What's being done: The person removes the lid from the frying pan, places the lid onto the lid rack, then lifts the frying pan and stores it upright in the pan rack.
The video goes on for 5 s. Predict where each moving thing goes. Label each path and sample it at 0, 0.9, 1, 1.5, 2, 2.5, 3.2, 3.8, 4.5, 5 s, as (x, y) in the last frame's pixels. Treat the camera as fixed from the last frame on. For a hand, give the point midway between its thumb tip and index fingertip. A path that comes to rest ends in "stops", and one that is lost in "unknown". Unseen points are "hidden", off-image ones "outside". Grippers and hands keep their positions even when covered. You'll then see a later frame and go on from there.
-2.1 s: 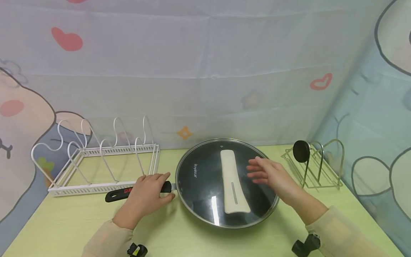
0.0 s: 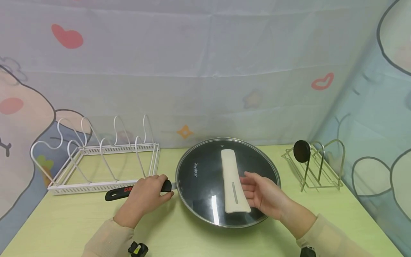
glass pan lid with white handle: (228, 183) (228, 183) (228, 183) (228, 183) (228, 182) (228, 183) (229, 182) (234, 178) (238, 175) (244, 174)
right hand: (236, 174) (228, 176) (227, 175) (225, 175) (226, 174) (226, 173) (228, 173) (230, 171) (233, 169) (235, 169)

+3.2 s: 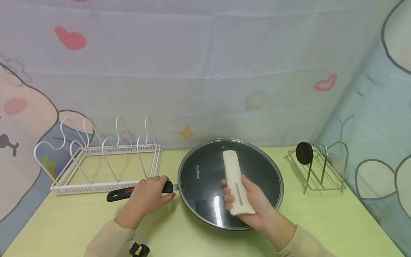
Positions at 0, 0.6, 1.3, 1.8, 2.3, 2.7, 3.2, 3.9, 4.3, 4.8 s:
glass pan lid with white handle: (231, 183) (236, 180) (240, 177) (246, 175) (249, 173) (251, 172) (254, 171) (258, 169) (261, 168) (265, 167)
left hand: (171, 186) (171, 186) (171, 184) (173, 179) (176, 173) (180, 171) unknown
right hand: (230, 174) (231, 173) (235, 170) (237, 170) (240, 168) (242, 168) (243, 167) (247, 166) (250, 165) (253, 164)

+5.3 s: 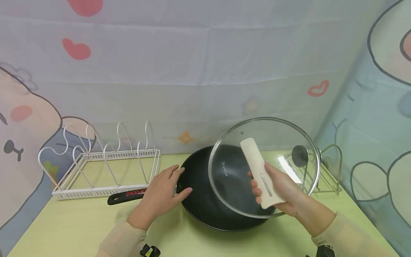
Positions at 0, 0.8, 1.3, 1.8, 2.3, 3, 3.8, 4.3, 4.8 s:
glass pan lid with white handle: (264, 168) (269, 165) (274, 163) (279, 162) (283, 159) (294, 155) (305, 150) (313, 149) (323, 148)
right hand: (252, 165) (256, 163) (259, 162) (264, 160) (267, 159) (276, 157) (285, 154) (291, 154) (298, 154)

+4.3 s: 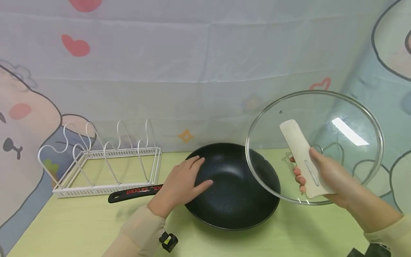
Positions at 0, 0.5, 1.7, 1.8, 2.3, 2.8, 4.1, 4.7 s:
glass pan lid with white handle: (315, 147) (324, 146) (338, 143) (340, 143) (352, 142) (356, 141) (371, 141) (375, 139)
left hand: (206, 167) (211, 165) (222, 159) (223, 158) (228, 157) (231, 155) (250, 157) (260, 159)
right hand: (292, 153) (300, 152) (311, 150) (313, 150) (323, 149) (326, 149) (340, 149) (343, 149)

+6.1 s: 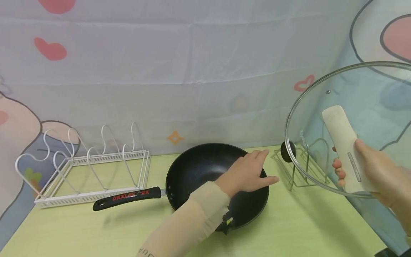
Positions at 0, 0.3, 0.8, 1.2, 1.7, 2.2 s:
glass pan lid with white handle: (362, 131) (364, 129) (366, 129) (368, 128) (375, 127) (375, 127)
left hand: (267, 162) (271, 162) (276, 162) (281, 159) (282, 158) (283, 155)
right hand: (333, 145) (336, 144) (338, 145) (340, 145) (344, 145) (345, 145)

